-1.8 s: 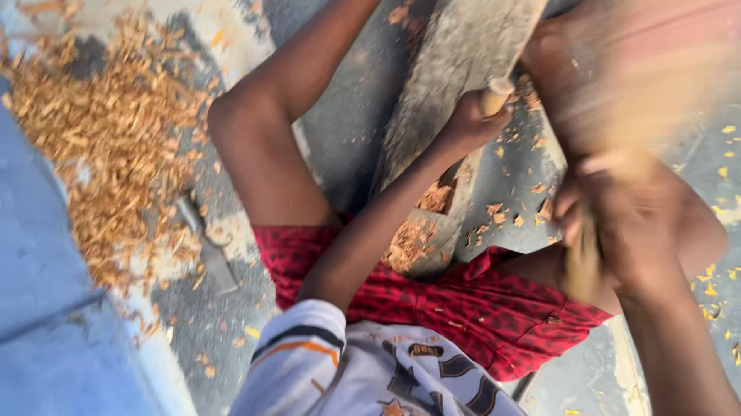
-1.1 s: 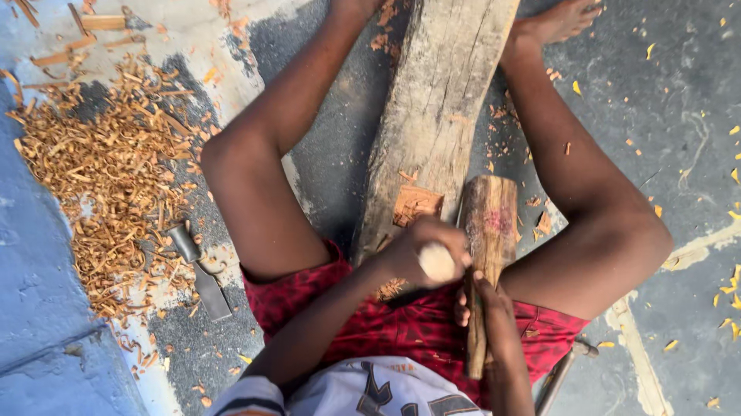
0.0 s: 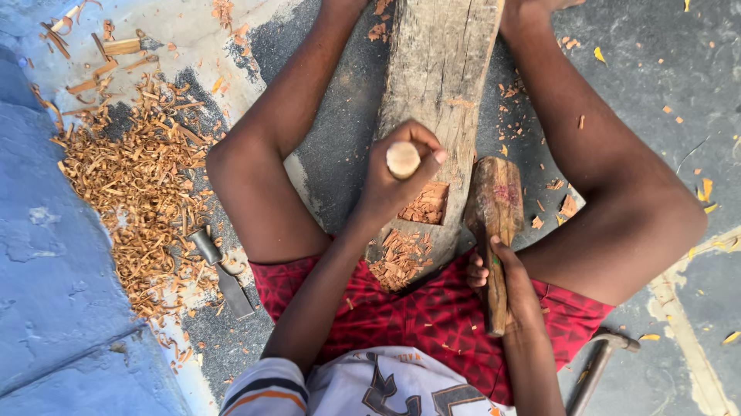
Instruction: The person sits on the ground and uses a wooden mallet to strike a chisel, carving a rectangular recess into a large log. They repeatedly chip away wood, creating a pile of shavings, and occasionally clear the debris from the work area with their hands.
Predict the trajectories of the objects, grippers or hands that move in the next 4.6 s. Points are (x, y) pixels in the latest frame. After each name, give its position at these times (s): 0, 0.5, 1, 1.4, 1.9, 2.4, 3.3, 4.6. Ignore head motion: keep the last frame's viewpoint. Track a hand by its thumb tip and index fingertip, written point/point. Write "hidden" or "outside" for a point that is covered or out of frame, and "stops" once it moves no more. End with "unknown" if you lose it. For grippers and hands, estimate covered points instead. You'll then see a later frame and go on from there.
wooden mallet: (496, 222) (495, 222) (497, 222) (498, 222) (497, 221) (553, 207) (675, 132) (735, 128)
chisel with a wooden handle: (403, 162) (424, 137) (415, 155) (429, 153) (436, 135) (440, 117) (466, 114) (470, 102)
left hand: (445, 156)/(436, 159) (459, 135)/(435, 149) (449, 145)/(424, 161) (461, 147)/(437, 158) (466, 135)/(448, 141) (465, 125)/(453, 111) (488, 123)/(485, 118) (486, 115)/(483, 114)
right hand: (494, 238)/(484, 242) (497, 238)/(485, 239) (498, 238)/(487, 241) (500, 238)/(488, 241) (499, 238)/(487, 243) (537, 279)/(519, 256) (597, 246)/(596, 204) (632, 145)/(608, 175)

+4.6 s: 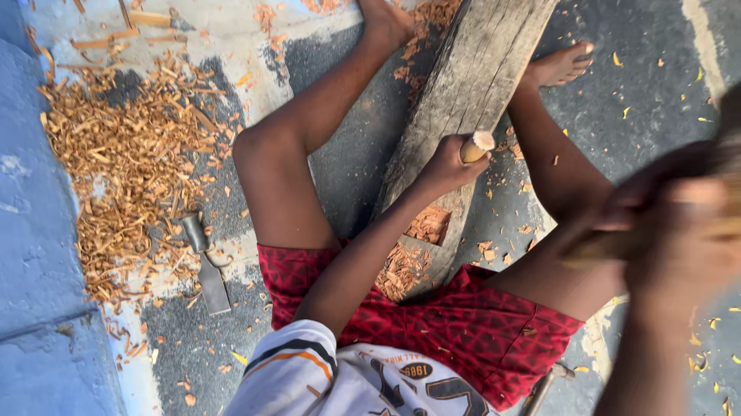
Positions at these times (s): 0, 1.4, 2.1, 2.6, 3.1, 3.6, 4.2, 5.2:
wooden mallet: (700, 191) (498, 188) (557, 165) (631, 184) (633, 200) (522, 217) (547, 204) (513, 212)
chisel with a wooden handle: (475, 148) hidden (462, 156) (452, 137) (464, 177) (463, 173) (457, 158) (470, 166)
left hand: (486, 161)/(483, 159) (488, 164)/(485, 152) (485, 147)/(487, 140) (476, 144)/(473, 142) (482, 186)/(475, 182) (482, 193)/(481, 173) (483, 172)/(479, 162) (491, 179)/(494, 165)
right hand: (637, 192)/(611, 212) (478, 218)/(472, 227) (543, 198)/(536, 209) (573, 259)/(567, 253) (562, 265)/(551, 252) (476, 288)/(476, 268) (503, 275)/(494, 256) (471, 255)/(472, 253)

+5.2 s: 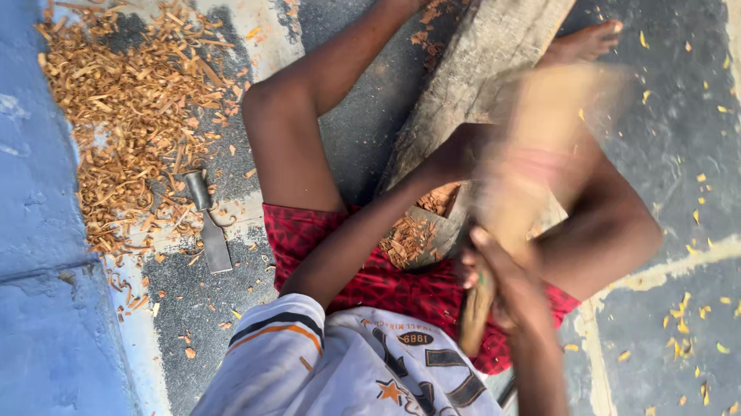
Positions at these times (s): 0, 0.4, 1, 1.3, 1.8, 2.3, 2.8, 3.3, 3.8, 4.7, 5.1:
wooden mallet: (527, 185) (691, 249) (680, 231) (497, 170) (639, 196) (700, 224) (714, 214) (657, 157) (513, 178) (678, 152) (678, 142)
chisel with a wooden handle: (483, 139) (488, 143) (461, 127) (468, 132) (481, 140) (482, 138) (476, 136) (491, 142) (486, 136) (477, 126) (469, 120)
left hand: (503, 154)/(507, 140) (500, 159)/(499, 153) (480, 138)/(478, 132) (497, 165)/(500, 146) (495, 153)/(493, 145) (497, 150)/(495, 142) (491, 150)/(490, 143) (502, 156)/(506, 146) (494, 145)/(484, 140) (489, 135)/(486, 134) (484, 130)/(480, 130)
right hand: (481, 226)/(480, 224) (662, 265)/(617, 245) (664, 284)/(614, 259) (477, 216)/(469, 220) (525, 221)/(508, 229) (646, 249)/(611, 231) (677, 254)/(623, 245) (587, 235)/(561, 232) (494, 234)/(486, 236) (601, 175)/(560, 184) (642, 181)/(602, 189)

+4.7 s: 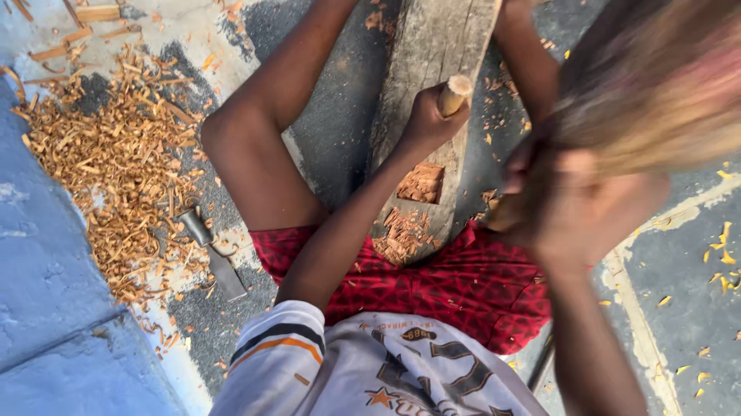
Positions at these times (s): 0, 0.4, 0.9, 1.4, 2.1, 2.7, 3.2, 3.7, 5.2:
wooden mallet: (643, 104) (640, 92) (615, 77) (543, 97) (682, 87) (699, 75) (567, 63) (541, 105) (537, 42)
chisel with a wooden handle: (452, 99) (441, 96) (430, 89) (446, 94) (455, 96) (447, 93) (447, 97) (444, 99) (445, 91)
left hand: (466, 107)/(463, 106) (460, 102)/(456, 103) (452, 87)/(446, 92) (462, 98)/(459, 99) (470, 104)/(469, 98) (462, 102)/(461, 98) (464, 103)/(463, 101) (459, 106)/(459, 101) (471, 95)/(462, 97)
right hand: (561, 146)/(527, 160) (606, 146)/(571, 157) (632, 129)/(596, 138) (580, 162)/(572, 164) (690, 127)/(648, 156) (716, 121)/(648, 138) (569, 127)/(553, 129) (561, 145)/(535, 153) (523, 78)/(503, 107)

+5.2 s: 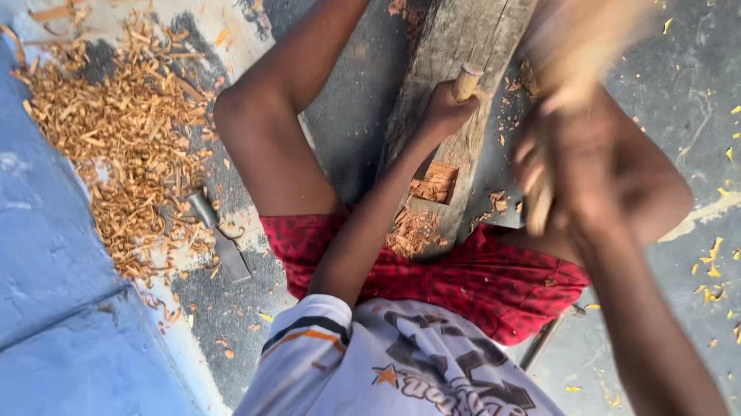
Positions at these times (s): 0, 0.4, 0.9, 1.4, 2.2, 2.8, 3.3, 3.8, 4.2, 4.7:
wooden mallet: (573, 58) (714, 57) (548, 143) (497, 174) (491, 180) (493, 181) (494, 181) (494, 182) (490, 176) (486, 172)
chisel with a wooden handle: (463, 88) (463, 86) (450, 117) (328, 161) (421, 101) (424, 110) (432, 101) (469, 118) (465, 72) (548, 50)
left hand: (490, 94)/(480, 95) (488, 89)/(482, 90) (472, 127)/(464, 127) (347, 142)/(334, 154) (449, 65)/(439, 75) (455, 98)/(441, 111) (462, 91)/(446, 105) (499, 115)/(487, 121) (489, 73)/(475, 85) (567, 66)/(554, 17)
right hand: (554, 94)/(529, 119) (728, 82)/(667, 131) (520, 198)/(505, 204) (486, 201)/(474, 211) (491, 195)/(475, 204) (494, 198)/(477, 204) (493, 200)/(481, 203) (490, 200)/(479, 203) (484, 195)/(480, 189) (475, 184)/(471, 184)

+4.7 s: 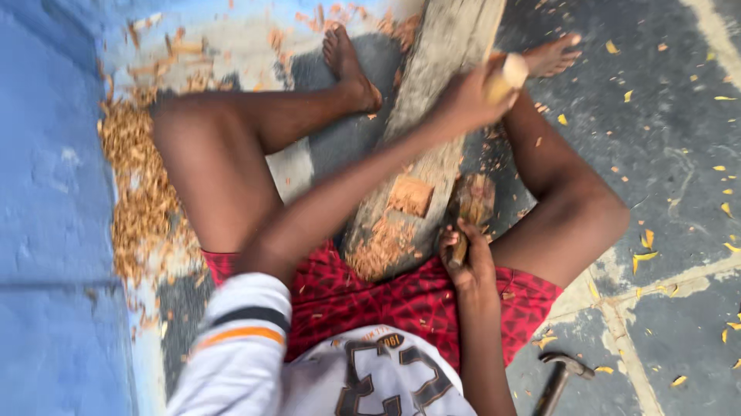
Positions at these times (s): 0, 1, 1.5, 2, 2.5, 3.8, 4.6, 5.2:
wooden mallet: (471, 208) (469, 197) (479, 193) (484, 181) (486, 178) (463, 195) (497, 211) (522, 223)
chisel with a wooden handle: (501, 83) (336, 99) (371, 102) (367, 80) (393, 46) (387, 113) (361, 136) (402, 107)
left hand: (517, 94)/(503, 60) (325, 110)/(342, 110) (358, 116)/(370, 109) (363, 109)/(373, 101) (425, 82)/(418, 80) (373, 134)/(377, 124) (366, 149)/(369, 141) (427, 114)/(409, 93)
right hand: (461, 218)/(458, 220) (462, 236)/(459, 239) (490, 233)/(482, 230) (484, 224)/(482, 226) (480, 222)/(478, 225) (458, 205)/(462, 176) (485, 108)/(499, 104) (449, 91)/(501, 73)

